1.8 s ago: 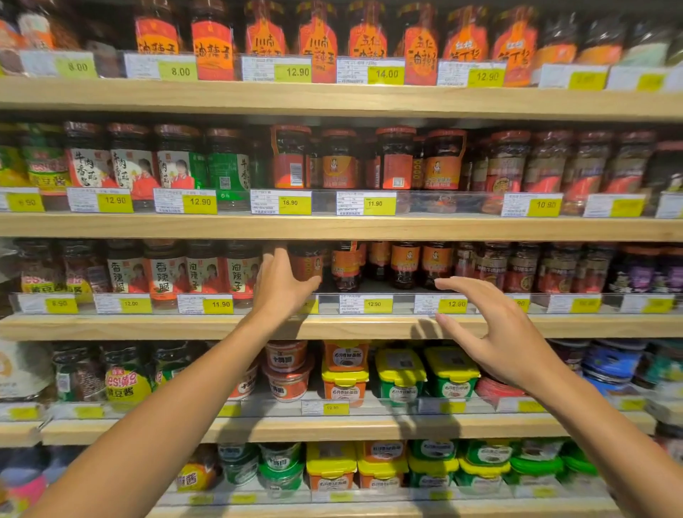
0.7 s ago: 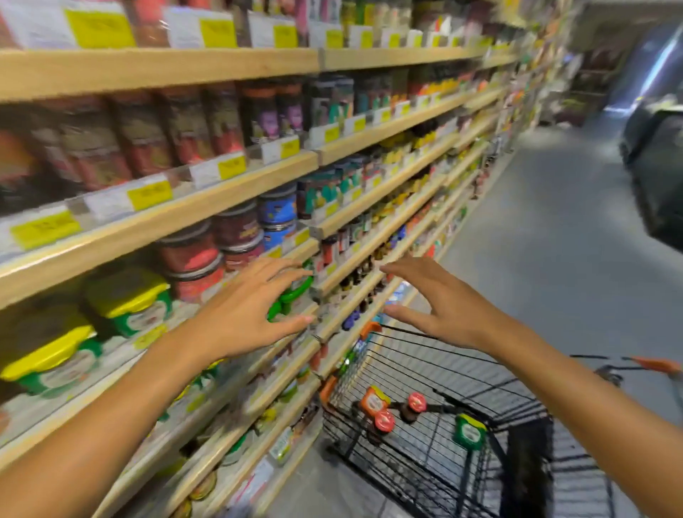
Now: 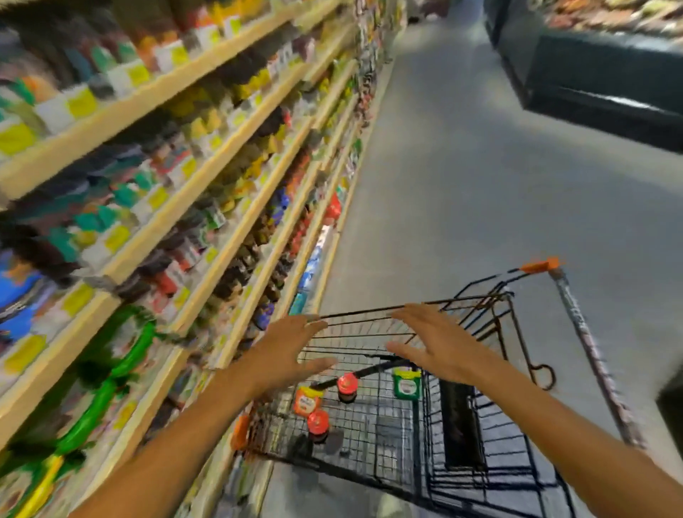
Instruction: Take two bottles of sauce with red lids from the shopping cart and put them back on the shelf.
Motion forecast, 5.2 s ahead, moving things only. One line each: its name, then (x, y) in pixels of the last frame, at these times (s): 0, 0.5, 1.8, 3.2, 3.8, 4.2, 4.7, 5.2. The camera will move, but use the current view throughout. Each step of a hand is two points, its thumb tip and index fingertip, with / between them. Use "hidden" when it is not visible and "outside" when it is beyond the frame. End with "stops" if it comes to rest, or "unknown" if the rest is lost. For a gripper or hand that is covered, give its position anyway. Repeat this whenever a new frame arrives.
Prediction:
red-lidded sauce jar with red label: (318, 426) (318, 426) (322, 425) (298, 360) (277, 300) (171, 299) outside hidden
red-lidded sauce jar with orange label: (347, 388) (347, 388) (347, 388) (353, 370) (359, 289) (296, 262) outside hidden
left hand: (336, 356)/(330, 319) (342, 411)/(334, 374) (325, 440)/(323, 411) (307, 372)/(291, 353) (294, 311)/(267, 290) (198, 314)/(141, 270) outside unknown
right hand: (390, 343)/(390, 310) (416, 375)/(418, 357) (351, 388)/(357, 383) (343, 376)/(356, 359) (352, 283)/(361, 267) (282, 266)/(294, 236) outside unknown

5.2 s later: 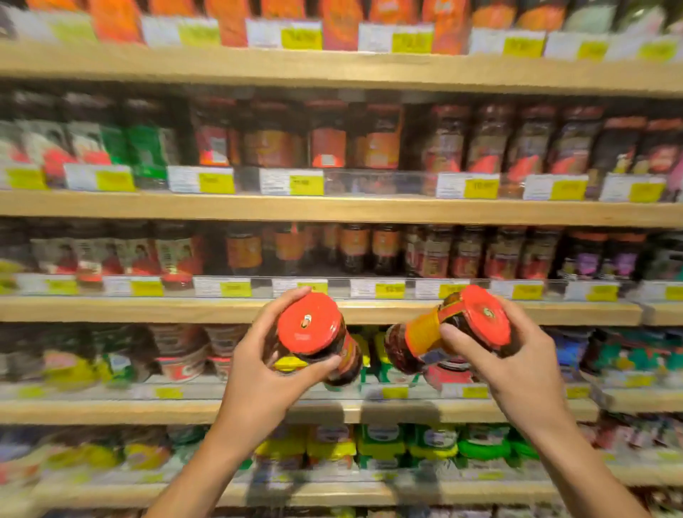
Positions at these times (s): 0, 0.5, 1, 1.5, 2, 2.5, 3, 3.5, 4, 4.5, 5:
red-lidded sauce jar with red label: (321, 337) (284, 250) (310, 255) (319, 250) (321, 252) (319, 251) (319, 251) (319, 251) (319, 251) (319, 251) hidden
red-lidded sauce jar with orange label: (446, 330) (402, 268) (414, 251) (407, 251) (402, 251) (400, 247) (393, 250) (372, 251) (378, 249) (378, 249) hidden
left hand: (340, 367)/(313, 294) (308, 277)/(269, 214) (326, 276)/(306, 226) (331, 270)/(316, 233) (333, 237)/(312, 243) (307, 276)/(287, 244) (286, 299)/(287, 257) (276, 319)/(278, 274) (284, 340)/(296, 297) (409, 397)/(427, 362) outside
right hand: (447, 339)/(462, 304) (393, 271)/(427, 238) (399, 254)/(439, 224) (391, 255)/(435, 227) (384, 254)/(428, 229) (378, 250)/(419, 226) (370, 252)/(406, 241) (351, 233)/(391, 237) (362, 258)/(398, 275) (473, 375)/(488, 335) outside

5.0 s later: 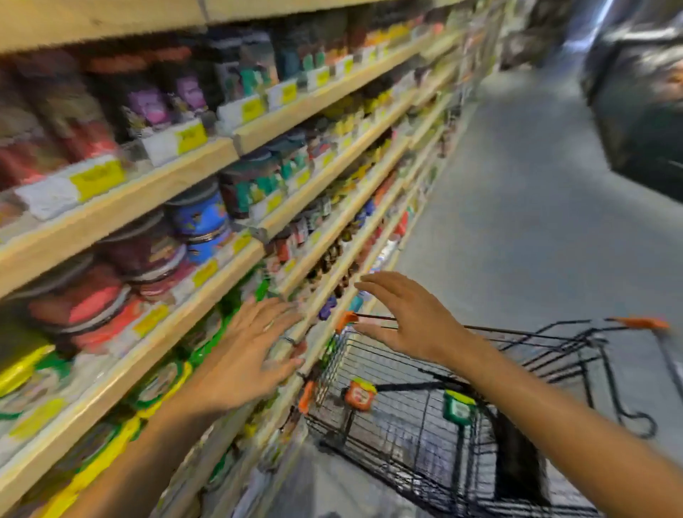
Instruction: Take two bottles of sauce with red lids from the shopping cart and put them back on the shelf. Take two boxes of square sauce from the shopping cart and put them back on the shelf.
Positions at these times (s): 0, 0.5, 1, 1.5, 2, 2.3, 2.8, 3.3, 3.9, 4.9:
orange square sauce tub with yellow lid: (361, 395) (361, 395) (361, 395) (361, 395) (369, 395) (394, 387) (411, 382) (408, 351) (374, 302) outside
green square sauce tub with yellow lid: (459, 408) (459, 408) (459, 408) (459, 408) (459, 408) (460, 407) (458, 423) (453, 384) (435, 305) (224, 360)
left hand: (305, 357)/(306, 313) (397, 357)/(397, 326) (370, 388)/(378, 346) (358, 408)/(370, 370) (358, 410)/(370, 385) (386, 400)/(396, 374) (404, 398)/(413, 369) (406, 369)/(409, 337) (379, 325)/(369, 277) outside
right hand: (356, 325)/(358, 285) (467, 340)/(466, 311) (457, 373)/(462, 353) (438, 395)/(444, 380) (437, 399)/(438, 383) (461, 415)/(468, 385) (464, 432)/(462, 398) (457, 392)/(460, 362) (441, 319)/(441, 282) (244, 419)/(215, 329)

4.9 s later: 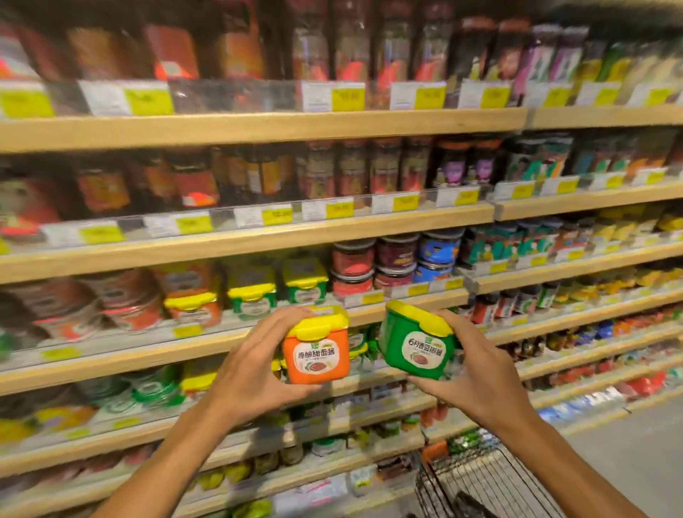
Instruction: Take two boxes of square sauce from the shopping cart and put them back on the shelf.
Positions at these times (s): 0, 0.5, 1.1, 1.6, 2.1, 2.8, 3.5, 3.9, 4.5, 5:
orange square sauce tub with yellow lid: (316, 346) (196, 399) (178, 358) (209, 350) (220, 340) (232, 336) (242, 320) (246, 300) (244, 277) (243, 271)
green square sauce tub with yellow lid: (417, 341) (324, 343) (298, 314) (303, 296) (295, 270) (298, 261) stops
left hand: (321, 388)/(311, 310) (214, 448)/(179, 353) (187, 407)/(166, 320) (216, 391)/(199, 321) (227, 377)/(210, 312) (240, 373)/(226, 309) (247, 352)/(232, 295) (248, 333)/(231, 278) (248, 300)/(217, 273) (244, 316)/(214, 279)
right hand: (412, 383)/(428, 316) (326, 390)/(335, 311) (294, 354)/(307, 287) (301, 329)/(312, 275) (299, 296)/(301, 251) (301, 274)/(319, 262) (244, 354)/(260, 285) (246, 323)/(258, 276) (241, 291)/(257, 256) (245, 298)/(269, 260)

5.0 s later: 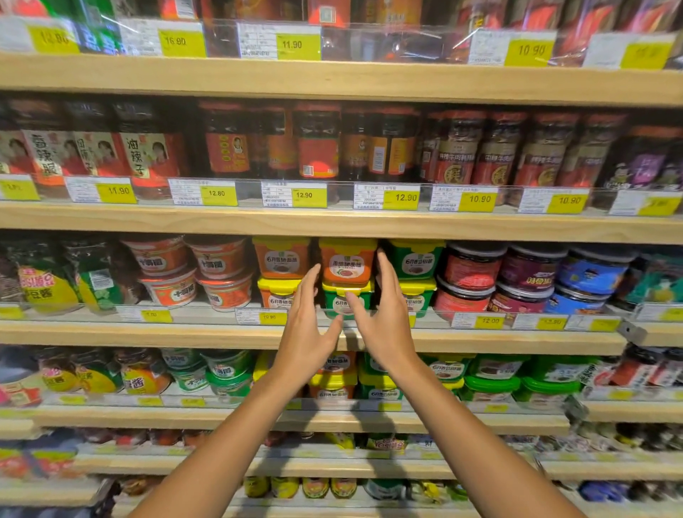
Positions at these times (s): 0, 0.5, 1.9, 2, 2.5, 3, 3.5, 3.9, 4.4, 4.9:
red-lidded sauce jar with red label: (318, 143) (318, 143) (318, 143) (318, 143) (318, 143) (316, 145) (333, 148) stops
left hand: (343, 312)/(318, 263) (346, 316)/(327, 268) (371, 335)/(384, 308) (362, 313)/(375, 286) (302, 184)/(310, 146) (324, 158)/(290, 156) (351, 159)/(317, 172) (282, 176)/(263, 138) (226, 179)/(222, 155) (230, 171)/(235, 156)
right hand: (348, 291)/(380, 252) (343, 303)/(369, 260) (428, 299)/(431, 268) (428, 288)/(431, 255) (392, 168)/(397, 134) (378, 153)/(411, 171) (379, 160)/(411, 175) (348, 172)/(368, 121) (251, 181)/(259, 148) (244, 159)/(275, 173)

